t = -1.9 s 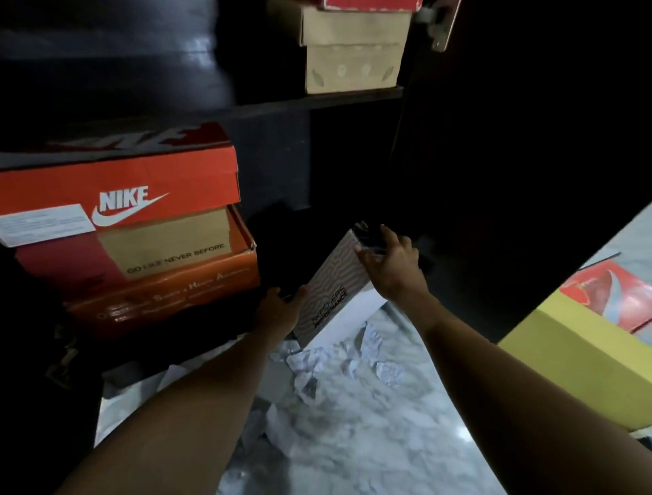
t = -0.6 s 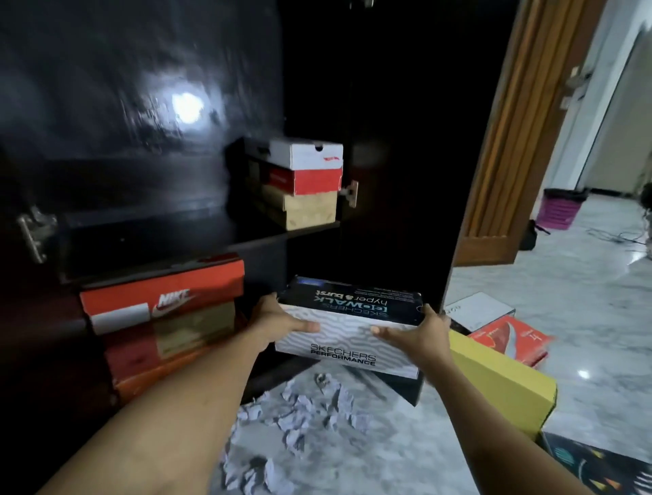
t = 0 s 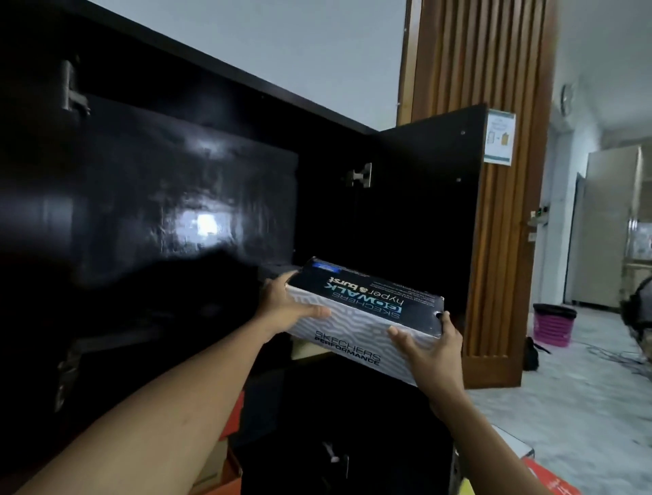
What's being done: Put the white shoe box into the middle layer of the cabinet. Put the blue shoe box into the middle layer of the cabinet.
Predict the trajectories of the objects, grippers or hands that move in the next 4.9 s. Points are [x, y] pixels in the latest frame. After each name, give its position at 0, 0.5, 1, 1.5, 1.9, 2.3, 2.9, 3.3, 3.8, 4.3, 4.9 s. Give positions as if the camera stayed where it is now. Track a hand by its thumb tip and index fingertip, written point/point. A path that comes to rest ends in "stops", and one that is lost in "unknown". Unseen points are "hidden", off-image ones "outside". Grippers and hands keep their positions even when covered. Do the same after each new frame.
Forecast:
white patterned Skechers shoe box: [362, 320] [337, 269] [313, 258] [305, 259] stops
left hand: [330, 312]/[297, 272] [330, 261]/[312, 256] [327, 273]/[302, 258] [317, 273]/[304, 268] [314, 270]/[298, 261] [346, 296]/[327, 279] outside/[498, 462] outside outside outside outside
right hand: [393, 329]/[438, 306] [361, 269]/[382, 262] [339, 276]/[340, 267] [326, 269]/[324, 267] [327, 266]/[332, 261] [383, 295]/[392, 286] outside outside outside outside outside

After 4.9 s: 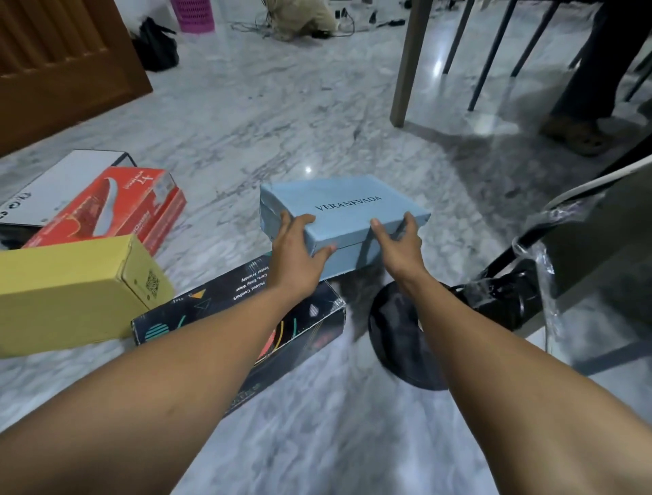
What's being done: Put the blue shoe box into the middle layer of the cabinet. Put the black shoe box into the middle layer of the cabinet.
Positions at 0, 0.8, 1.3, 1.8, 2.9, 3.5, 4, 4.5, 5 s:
light blue Veranevada shoe box: [341, 221] [246, 261] [67, 292] hidden hidden hidden hidden hidden hidden
left hand: [332, 247]/[313, 221] [208, 315]/[158, 252] [36, 360]/outside unknown
right hand: [372, 219]/[407, 212] [298, 291]/[319, 241] [175, 324]/[221, 240] unknown

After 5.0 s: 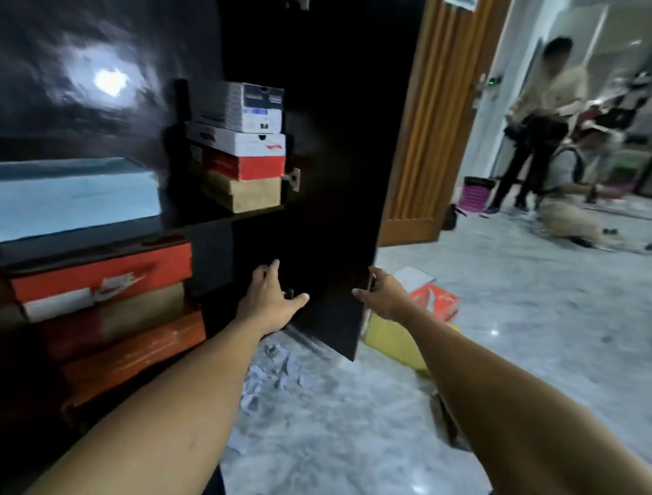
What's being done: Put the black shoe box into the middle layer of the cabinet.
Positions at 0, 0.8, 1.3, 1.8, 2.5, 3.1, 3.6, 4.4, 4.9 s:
black Foamies shoe box: [448, 421] [448, 421] [448, 421] [527, 389] [407, 373] [183, 212] [106, 114] [69, 142] [67, 137]
left hand: [308, 293]/[276, 258] [485, 376]/[460, 339] [473, 443]/[445, 404] [482, 438]/[450, 395] [359, 397]/[337, 344] [142, 254]/[75, 202] [45, 129]/outside [70, 185]/[2, 152] [69, 176]/outside
right hand: [353, 290]/[371, 269] [538, 424]/[550, 412] [547, 449]/[575, 439] [536, 461]/[552, 441] [420, 417]/[435, 389] [241, 247]/[264, 210] [166, 148]/[191, 131] [145, 180]/[152, 154] [135, 173]/[141, 157]

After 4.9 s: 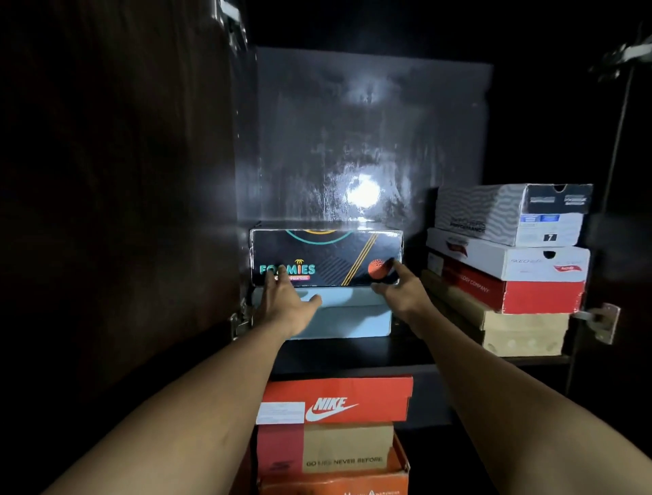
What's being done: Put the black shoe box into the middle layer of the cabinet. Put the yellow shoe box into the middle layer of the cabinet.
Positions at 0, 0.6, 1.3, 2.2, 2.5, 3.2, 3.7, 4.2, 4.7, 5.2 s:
black Foamies shoe box: [326, 257] [324, 275] stops
yellow Lace Lynelle shoe box: outside outside outside outside outside outside outside hidden outside [503, 382]
left hand: [317, 293]/[278, 262] outside/[471, 473] outside outside outside outside outside unknown
right hand: [373, 291]/[382, 273] outside unknown

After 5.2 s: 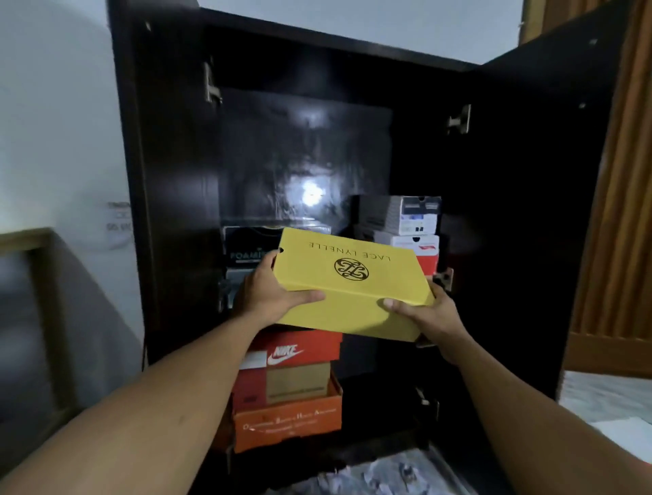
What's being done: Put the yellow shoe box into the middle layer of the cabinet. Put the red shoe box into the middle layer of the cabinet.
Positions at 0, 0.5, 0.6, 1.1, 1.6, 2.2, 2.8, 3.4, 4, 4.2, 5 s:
yellow Lace Lynelle shoe box: [351, 283] [299, 209] [294, 212] [280, 207] stops
left hand: [328, 295]/[282, 252] [279, 215]/[232, 191] [274, 216]/[231, 195] [258, 228]/[248, 211] [262, 237]/[242, 215] [303, 250]/[281, 233] [558, 404]/[521, 363] outside/[648, 465] outside/[628, 474] outside/[626, 481] outside/[604, 494]
right hand: [387, 304]/[406, 284] [332, 219]/[351, 210] [327, 219]/[348, 210] [312, 233]/[327, 205] [306, 239]/[320, 205] [334, 247]/[351, 223] [631, 468]/outside outside outside outside outside

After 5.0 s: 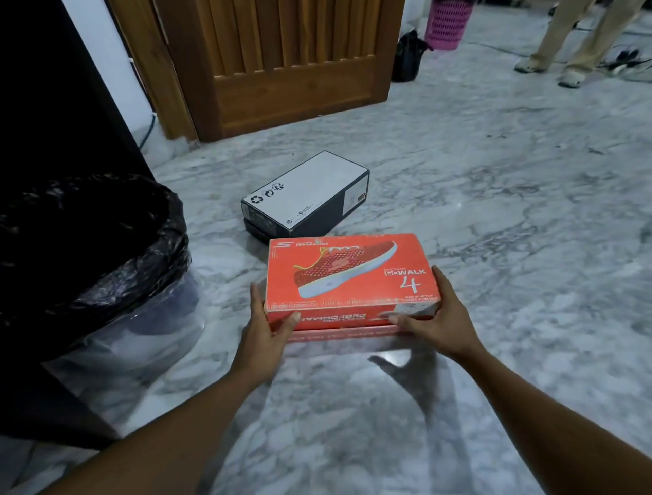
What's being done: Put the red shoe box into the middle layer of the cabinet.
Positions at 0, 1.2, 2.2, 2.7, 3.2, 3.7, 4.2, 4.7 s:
red GoWalk 4 shoe box: [349, 284] [359, 287] [354, 313] [381, 348] hidden hidden hidden hidden
left hand: [298, 313]/[257, 280] [294, 258]/[256, 255] [315, 352]/[282, 288] [297, 449]/[256, 299] unknown
right hand: [392, 324]/[421, 269] [418, 262]/[464, 247] [394, 354]/[425, 308] [473, 481]/[552, 371] unknown

